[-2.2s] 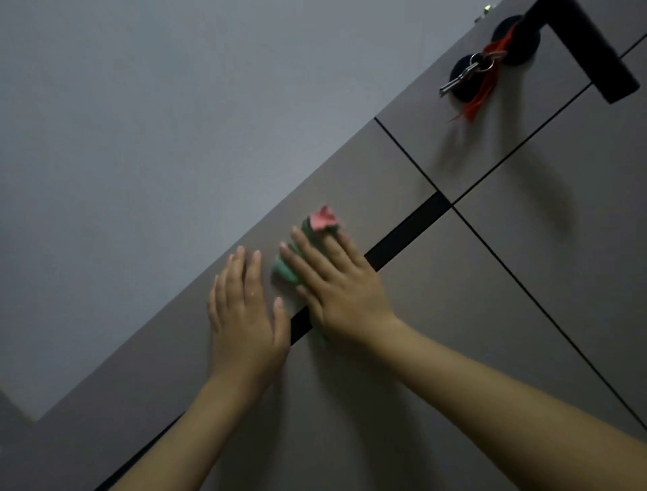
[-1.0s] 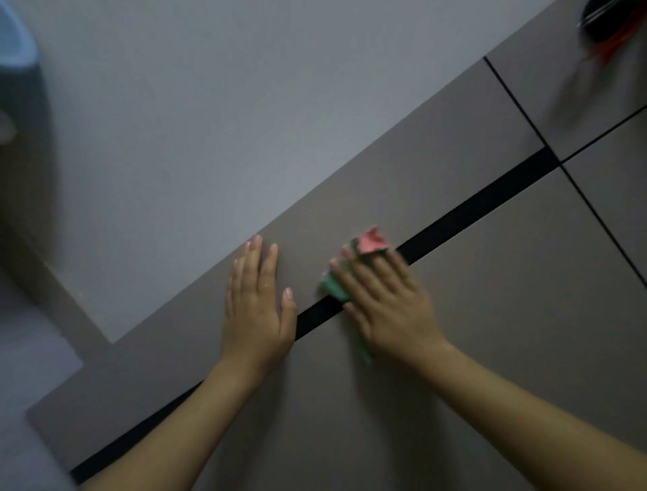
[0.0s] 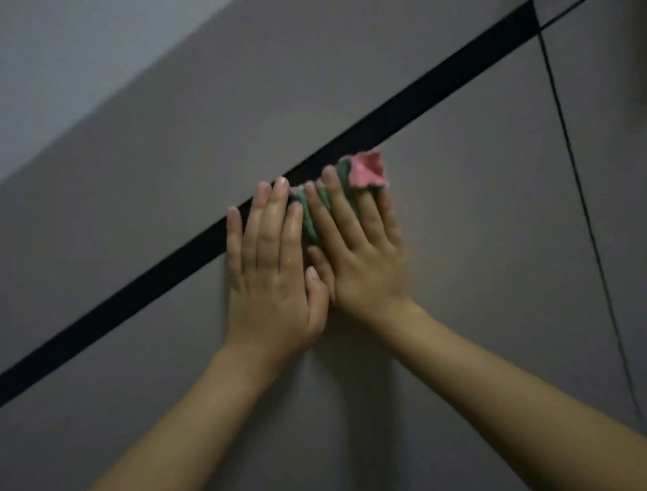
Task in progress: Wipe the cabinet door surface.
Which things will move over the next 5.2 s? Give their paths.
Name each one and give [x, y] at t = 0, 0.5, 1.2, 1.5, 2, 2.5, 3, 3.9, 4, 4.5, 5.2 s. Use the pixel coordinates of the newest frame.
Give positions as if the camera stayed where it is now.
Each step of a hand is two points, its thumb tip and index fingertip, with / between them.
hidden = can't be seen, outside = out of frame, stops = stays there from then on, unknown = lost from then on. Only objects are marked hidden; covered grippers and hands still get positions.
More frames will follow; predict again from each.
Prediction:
green and pink cloth: [342, 192] [476, 232] [508, 375] [625, 346] [614, 390] [592, 432] [479, 480] [447, 444] [370, 472] [396, 405] [287, 381]
left hand: [311, 259]/[292, 197] [394, 318]/[384, 255] [472, 361]/[462, 298] [489, 389]/[483, 327] [503, 432]/[504, 377] [488, 436]/[500, 381] [494, 451]/[496, 390] [399, 456]/[427, 398] [377, 455]/[409, 395] [355, 440]/[381, 373] [272, 396]/[285, 325]
right hand: [313, 232]/[313, 180] [449, 248]/[466, 202] [481, 384]/[499, 354] [613, 341]/[639, 320] [607, 388]/[630, 373] [587, 436]/[606, 419] [465, 476]/[488, 455] [419, 446]/[441, 422] [350, 476]/[361, 449] [367, 412]/[394, 388] [275, 404]/[273, 371]

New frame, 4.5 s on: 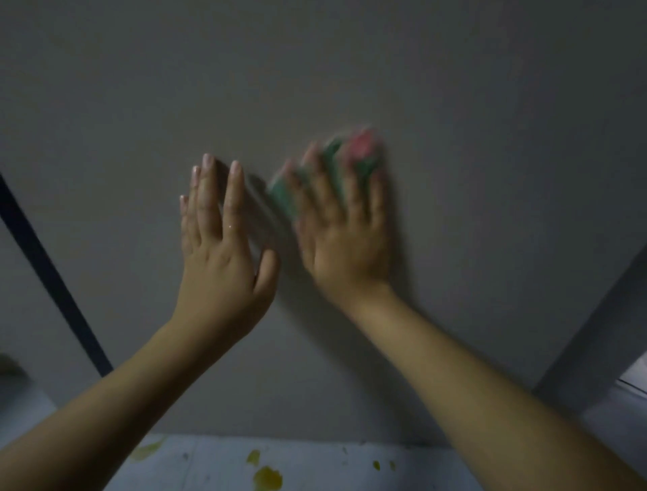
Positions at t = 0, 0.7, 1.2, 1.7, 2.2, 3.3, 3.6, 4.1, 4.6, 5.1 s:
green and pink cloth: [329, 177] [221, 245] [113, 170] [22, 44] outside [39, 284] outside [93, 334] [74, 385] [104, 394]
left hand: [272, 243]/[233, 162] [165, 262]/[117, 204] [101, 260]/[40, 221] [56, 255]/outside [23, 286]/outside [8, 357]/[4, 343] [36, 380]/[18, 369] [62, 403]/[48, 397] [42, 428]/[30, 421] [4, 322]/[51, 318]
right hand: [299, 211]/[296, 163] [225, 268]/[198, 246] [126, 208]/[91, 173] [33, 91]/outside [5, 90]/outside [58, 298]/[22, 289] outside [117, 346]/[91, 340] [105, 396]/[52, 403] [126, 408]/[88, 414]

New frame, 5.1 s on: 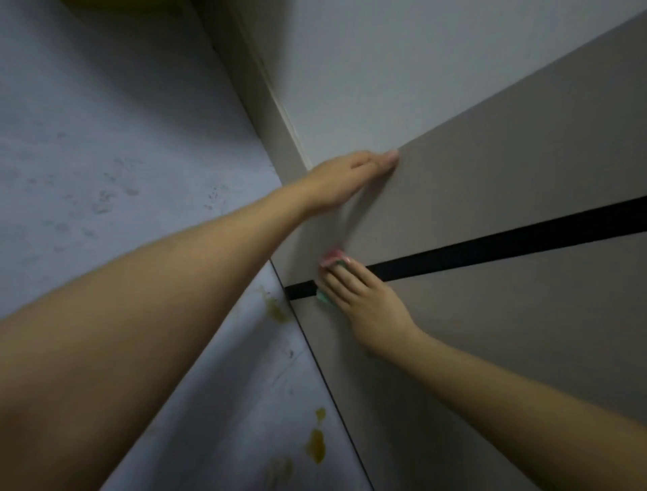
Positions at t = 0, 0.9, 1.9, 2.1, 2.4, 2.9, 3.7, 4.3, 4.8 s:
green and pink cloth: [334, 273] [300, 305] [318, 304] [329, 358] [426, 350] [616, 384] [444, 347] [379, 462] [402, 444]
left hand: [395, 157]/[386, 174] [396, 154]/[377, 188] [390, 156]/[372, 189] [400, 153]/[377, 185] [385, 159]/[364, 187] [381, 277]/[356, 241] [342, 316]/[331, 288] [360, 360]/[351, 329] [423, 405]/[403, 347]
right hand: [334, 306]/[309, 270] [306, 345]/[283, 313] [316, 339]/[298, 304] [335, 392]/[315, 361] [436, 393]/[412, 338] [579, 391]/[611, 343] [425, 370]/[429, 328] outside/[363, 462] [406, 487]/[399, 440]

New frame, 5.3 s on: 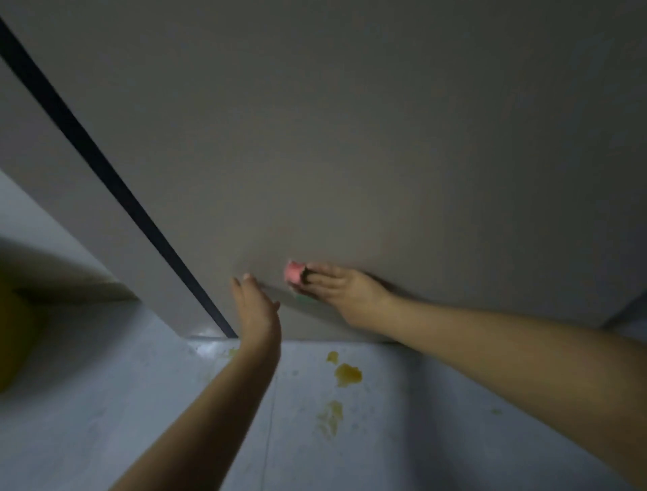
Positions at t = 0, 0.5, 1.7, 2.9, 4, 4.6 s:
green and pink cloth: [300, 279] [252, 201] [511, 115] [602, 155] outside [523, 254]
left hand: [247, 278]/[240, 273] [250, 283]/[248, 277] [384, 246]/[319, 252] [429, 248]/[350, 270] [423, 245]/[348, 269] [427, 248]/[349, 264]
right hand: [339, 295]/[328, 283] [304, 212]/[270, 186] [504, 113]/[541, 52] [571, 166]/[628, 119] outside [501, 271]/[479, 246]

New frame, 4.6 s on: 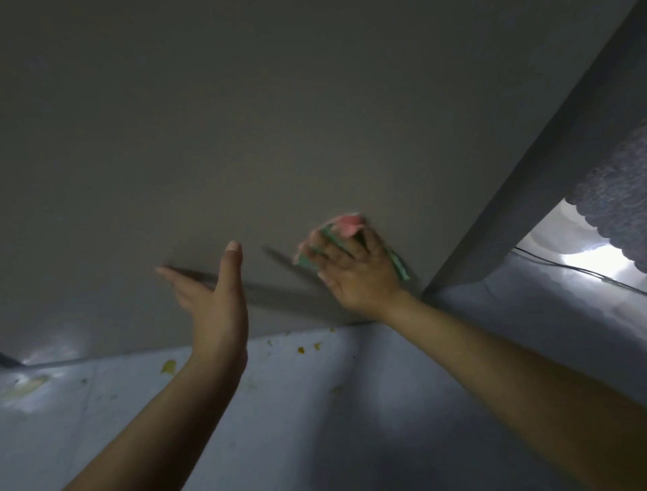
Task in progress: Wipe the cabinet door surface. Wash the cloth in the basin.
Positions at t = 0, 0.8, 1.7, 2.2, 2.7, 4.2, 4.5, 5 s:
green and pink cloth: [342, 241] [378, 302] [195, 344] hidden hidden hidden hidden outside
left hand: [233, 240]/[156, 262] [241, 252]/[164, 268] [120, 328]/[124, 325] unknown
right hand: [323, 259]/[302, 234] [350, 332]/[332, 319] [205, 327]/[183, 308] unknown

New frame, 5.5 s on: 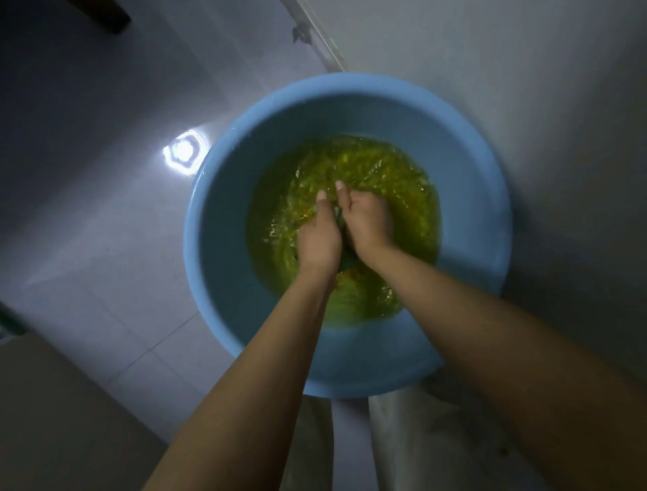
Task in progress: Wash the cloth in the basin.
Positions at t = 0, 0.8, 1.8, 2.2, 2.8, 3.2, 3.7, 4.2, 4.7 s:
green and pink cloth: [343, 235] [337, 240] [356, 229] [343, 251] [347, 241] [354, 244] [358, 235] [384, 243] hidden
left hand: [320, 190]/[346, 218] [320, 202]/[343, 222] [327, 207]/[340, 230] [319, 212]/[336, 226] [327, 207]/[328, 191] [339, 212]/[358, 234] [342, 214]/[351, 253] [358, 201]/[391, 197] unknown
right hand: [338, 179]/[340, 218] [339, 179]/[336, 215] [394, 185]/[378, 208] [351, 215]/[340, 228] [347, 208]/[324, 212] [355, 197]/[327, 231] [357, 207]/[330, 231] [433, 198]/[387, 186] unknown

